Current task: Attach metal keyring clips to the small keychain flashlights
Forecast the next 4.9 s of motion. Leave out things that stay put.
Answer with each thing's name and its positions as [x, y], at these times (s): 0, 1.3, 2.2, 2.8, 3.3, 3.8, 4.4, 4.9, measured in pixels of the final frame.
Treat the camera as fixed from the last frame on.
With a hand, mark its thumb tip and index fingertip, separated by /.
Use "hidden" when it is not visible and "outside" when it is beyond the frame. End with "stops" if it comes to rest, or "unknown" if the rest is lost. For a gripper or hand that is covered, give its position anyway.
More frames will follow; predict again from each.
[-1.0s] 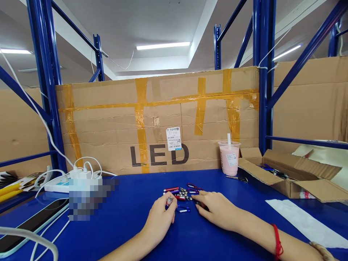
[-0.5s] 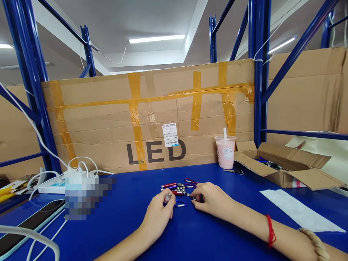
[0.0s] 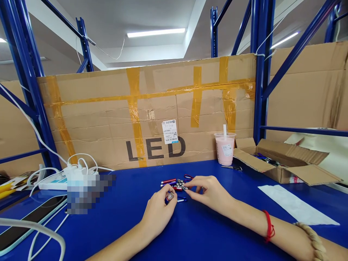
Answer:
small blue keychain flashlight: [170, 196] [169, 200] [167, 197] [170, 201] [173, 205] [173, 205] [171, 203] [169, 201]
left hand: [175, 192]/[174, 200] [180, 190]/[175, 213] [175, 187]/[171, 209] [180, 193]/[171, 213] [183, 197]/[172, 213] [183, 196]/[172, 213] [180, 195]/[174, 211] [178, 191]/[172, 211]
right hand: [187, 190]/[183, 188] [185, 201]/[187, 199] [188, 196]/[188, 198] [195, 166]/[203, 192] [196, 170]/[210, 201] [194, 175]/[208, 201] [188, 180]/[184, 191] [185, 186]/[179, 194]

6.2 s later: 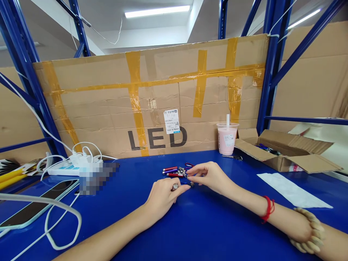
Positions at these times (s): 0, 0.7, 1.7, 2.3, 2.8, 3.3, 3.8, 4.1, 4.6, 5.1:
small blue keychain flashlight: [175, 186] [172, 184] [178, 190] [178, 181] [182, 186] [184, 189] [184, 186] [183, 184] [182, 181] [183, 188]
metal keyring clip: [192, 183] [190, 184] [184, 185] [185, 179] [188, 185] [189, 188] [189, 185] [187, 183] [186, 178] [189, 187]
left hand: [189, 183]/[177, 197] [188, 183]/[180, 186] [193, 195]/[187, 183] [183, 180]/[187, 180] [185, 187]/[187, 189] [185, 191]/[190, 193] [185, 187]/[192, 184] [184, 186]/[190, 182] [183, 183]/[188, 179] [186, 190]/[188, 191]
right hand: [188, 178]/[186, 174] [190, 183]/[190, 183] [186, 182]/[186, 183] [188, 178]/[187, 178] [188, 187]/[190, 184] [188, 191]/[190, 189] [187, 187]/[190, 189] [187, 185]/[189, 188] [186, 180]/[189, 184] [188, 187]/[192, 190]

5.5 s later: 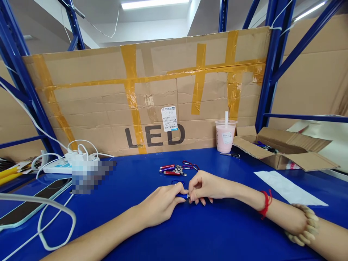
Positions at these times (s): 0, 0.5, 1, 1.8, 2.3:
small blue keychain flashlight: [182, 196] [178, 186] [179, 185] [177, 182] [175, 180]
metal keyring clip: [188, 196] [184, 184] [184, 182] [182, 178] [180, 178]
left hand: [184, 197]/[187, 198] [180, 187]/[181, 190] [181, 186]/[188, 182] [179, 183]/[182, 182] [178, 180]/[180, 175]
right hand: [188, 197]/[190, 201] [182, 183]/[190, 200] [182, 181]/[187, 197] [181, 177]/[186, 190] [181, 178]/[185, 178]

